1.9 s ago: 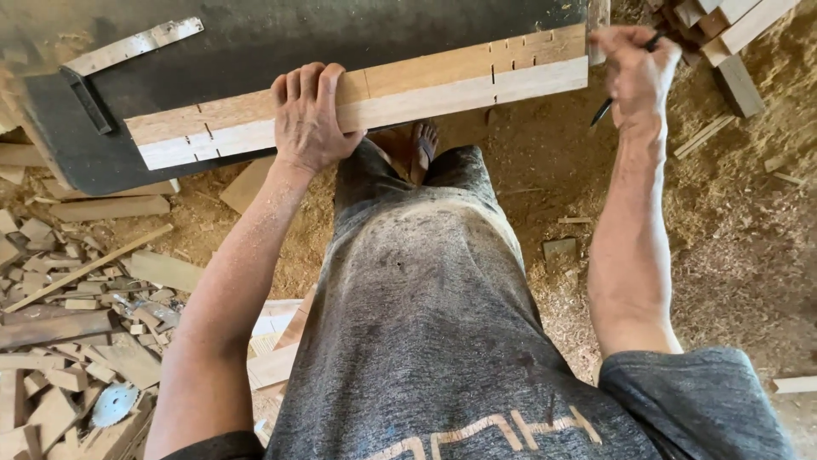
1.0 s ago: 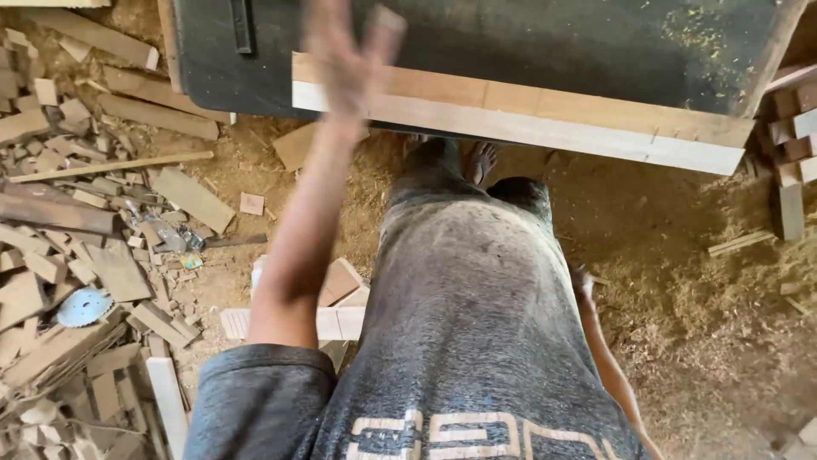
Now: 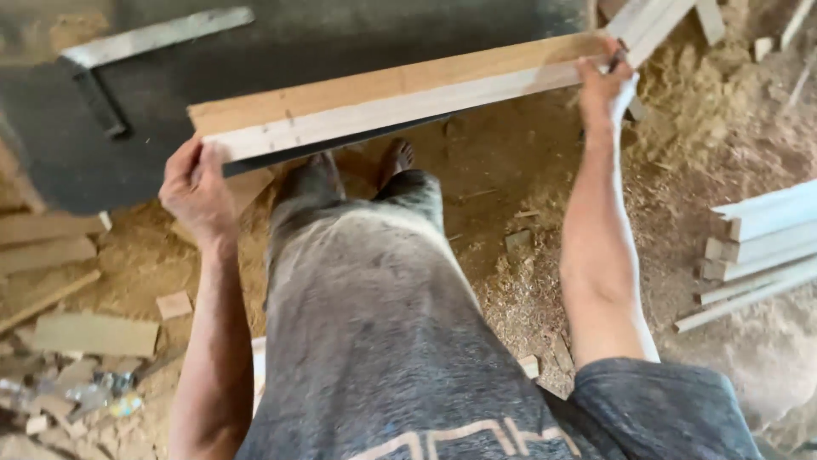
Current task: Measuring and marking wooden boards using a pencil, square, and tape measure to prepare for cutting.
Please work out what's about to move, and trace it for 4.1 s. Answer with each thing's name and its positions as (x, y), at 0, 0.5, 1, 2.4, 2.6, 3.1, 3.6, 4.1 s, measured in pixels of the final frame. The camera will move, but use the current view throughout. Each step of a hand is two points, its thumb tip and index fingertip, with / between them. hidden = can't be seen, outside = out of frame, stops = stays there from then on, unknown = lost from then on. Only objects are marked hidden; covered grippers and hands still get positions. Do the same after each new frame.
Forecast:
pale wooden board with saw cuts: (402, 107) (406, 111) (426, 102) (411, 112) (418, 112) (424, 137) (408, 170) (415, 174)
black pen: (617, 61) (609, 74) (616, 63) (620, 79) (629, 78) (612, 126) (613, 174) (606, 183)
left hand: (210, 143)/(197, 134) (213, 145)/(208, 139) (212, 145)/(207, 137) (220, 145)/(210, 138) (217, 145)/(215, 140) (239, 167)/(226, 164) (258, 217)/(213, 179) (240, 215)/(188, 186)
right hand: (585, 62)/(603, 40) (580, 62)/(598, 46) (585, 57)/(599, 37) (587, 62)/(611, 44) (601, 57)/(610, 47) (608, 87)/(598, 97) (588, 160)/(589, 148) (606, 159)/(610, 124)

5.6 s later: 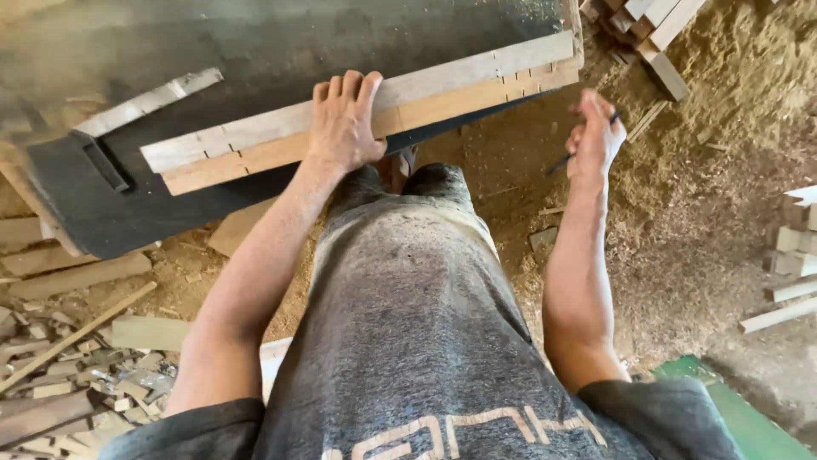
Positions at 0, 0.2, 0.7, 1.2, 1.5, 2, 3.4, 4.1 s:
black pen: (581, 147) (625, 98) hidden hidden hidden hidden (473, 95) (512, 103)
left hand: (376, 143)/(378, 82) (377, 143)/(378, 85) (383, 147)/(378, 86) (384, 145)/(381, 80) (385, 144)/(378, 81) (386, 143)/(376, 83) (356, 106)/(331, 58) (134, 140)/(96, 132)
right hand: (588, 97)/(585, 98) (628, 49)/(623, 55) (604, 4)/(598, 14) outside/(587, 12) outside/(589, 12) outside (448, 112)/(448, 56) (475, 97)/(484, 71)

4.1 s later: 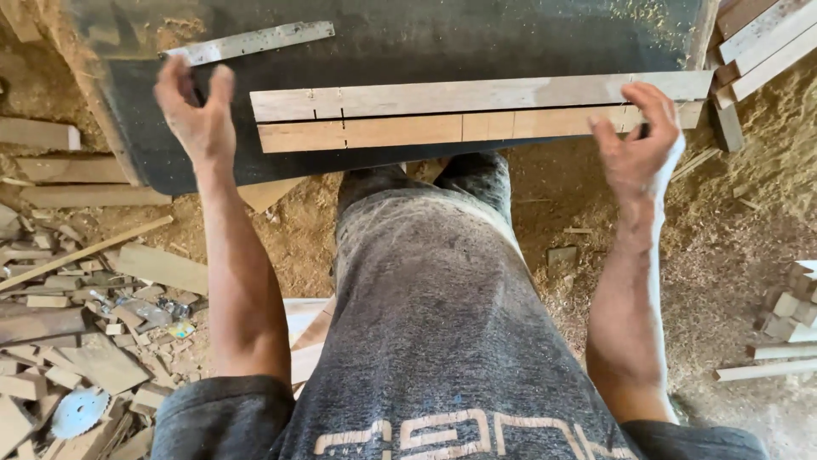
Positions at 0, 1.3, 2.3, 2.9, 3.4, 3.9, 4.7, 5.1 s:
pale wooden board with saw cuts: (485, 95) outside (479, 92) (476, 93) stops
orange-brown marked template board: (483, 126) (483, 126) (475, 121) (469, 121) (468, 122) (457, 125) stops
black pen: (642, 130) outside (661, 171) (663, 152) (689, 162) (731, 124) (708, 124) (711, 124)
left hand: (226, 79)/(189, 61) (646, 50)/outside (453, 153)/(471, 73) (439, 138)/(468, 75) (459, 138)/(459, 80) stops
right hand: (602, 114)/(622, 91) outside (676, 123)/(694, 117) (656, 104)/(689, 95) (708, 107)/(703, 114) (720, 81)/(715, 84) (695, 85)/(690, 91) (698, 85)/(694, 93)

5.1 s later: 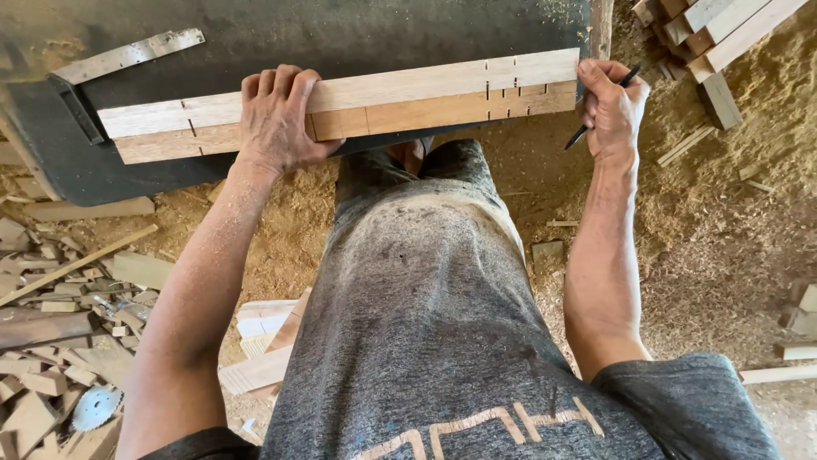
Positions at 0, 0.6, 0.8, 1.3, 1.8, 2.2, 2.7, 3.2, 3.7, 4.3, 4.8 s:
pale wooden board with saw cuts: (342, 93) (383, 90) (385, 82) (368, 75) (363, 74) (369, 90) (353, 105) (415, 146) (410, 113) (345, 93) (345, 93)
orange-brown marked template board: (349, 123) (378, 123) (376, 120) (363, 118) (363, 117) (367, 126) (347, 134) (411, 180) (406, 146) (350, 125) (350, 125)
metal try square with black handle: (96, 65) (96, 65) (96, 65) (96, 65) (96, 65) (96, 65) (96, 65) (96, 65) outside (272, 119) (302, 112)
black pen: (604, 106) (622, 117) (630, 114) (630, 108) (626, 114) (615, 130) (594, 129) (596, 110) (601, 106) (408, 218) (356, 187)
left hand: (337, 141)/(314, 81) (154, 143)/(122, 134) (152, 149)/(132, 137) (153, 149)/(129, 141) (157, 147)/(139, 140) (156, 149)/(133, 140) (136, 148)/(116, 138) (87, 115)/(58, 119) (40, 108)/(5, 117) (294, 183)/(293, 164) (310, 173)/(304, 126)
right hand: (581, 65)/(584, 74) (594, 69)/(599, 79) (605, 70)/(610, 73) (606, 70)/(607, 82) (604, 74)/(606, 82) (601, 83)/(602, 87) (596, 80)/(598, 84) (594, 85)/(595, 83) (597, 92)/(595, 85) (367, 202)/(368, 205) (328, 155)/(327, 164)

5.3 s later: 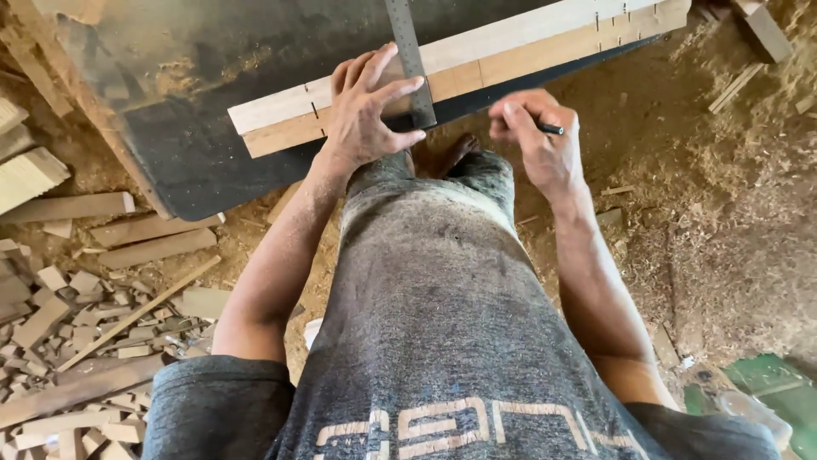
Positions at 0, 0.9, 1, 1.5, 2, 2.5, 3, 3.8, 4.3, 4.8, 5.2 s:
pale wooden board with saw cuts: (453, 51) (453, 51) (453, 51) (453, 51) (453, 51) (453, 51) (445, 47) (434, 42) (259, 18) (416, 315) (421, 346)
metal try square with black handle: (414, 66) (412, 69) (413, 67) (463, 47) (462, 49) (460, 38) (410, 34) outside outside hidden hidden
black pen: (543, 126) (454, 80) (464, 105) (552, 89) (529, 66) (503, 85) outside (677, 41) (590, 6) (405, 243) (383, 384)
left hand: (420, 134)/(420, 82) (419, 130)/(417, 82) (418, 129)/(418, 81) (464, 119)/(471, 60) (465, 117)/(472, 60) (463, 116)/(469, 59) (396, 67)/(396, 60) (448, 54)/(423, 28) (311, 124)/(274, 152) (440, 333)/(438, 347) (398, 351)/(402, 370)
right hand: (508, 108)/(493, 117) (446, 76)/(436, 76) (457, 96)/(447, 97) (548, 91)/(539, 74) (526, 67)/(516, 52) (494, 83)/(483, 75) outside (681, 41)/(670, 20) (588, 6)/(562, 9) (403, 244)/(395, 250) (383, 383)/(381, 387)

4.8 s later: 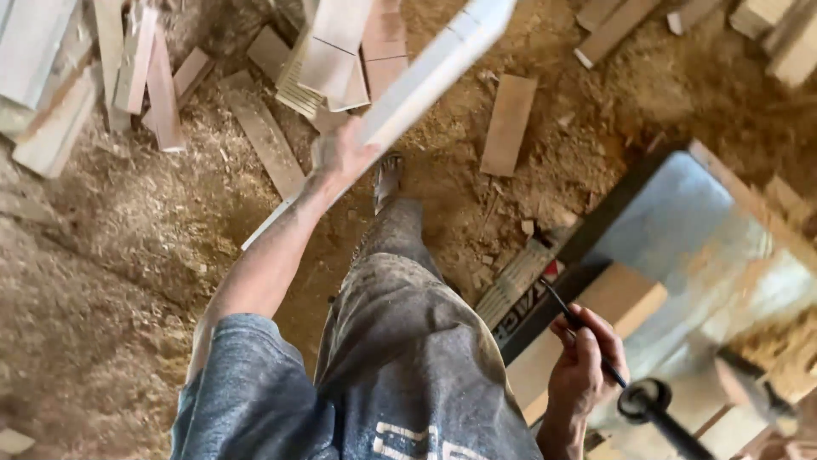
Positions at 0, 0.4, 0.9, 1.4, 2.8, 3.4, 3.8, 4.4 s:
pale wooden board with saw cuts: (389, 118) (324, 41) outside stops
black pen: (583, 332) (529, 182) (645, 110) outside hidden (696, 101) (672, 108) (786, 64)
yellowish board with many slots: (798, 57) (798, 57) (798, 57) (798, 57) (798, 57) (798, 57) (816, 10) outside
left hand: (382, 147)/(366, 122) (375, 50)/(351, 23) (413, 128)/(406, 130) (463, 56)/(456, 59) outside (776, 17)/(788, 14) (801, 9)/(809, 13) outside
right hand: (585, 331)/(584, 317) (528, 182)/(521, 168) (641, 102)/(638, 87) outside (811, 16)/(770, 42) (689, 29)/(676, 49) (670, 48)/(670, 53) (785, 33)/(776, 42)

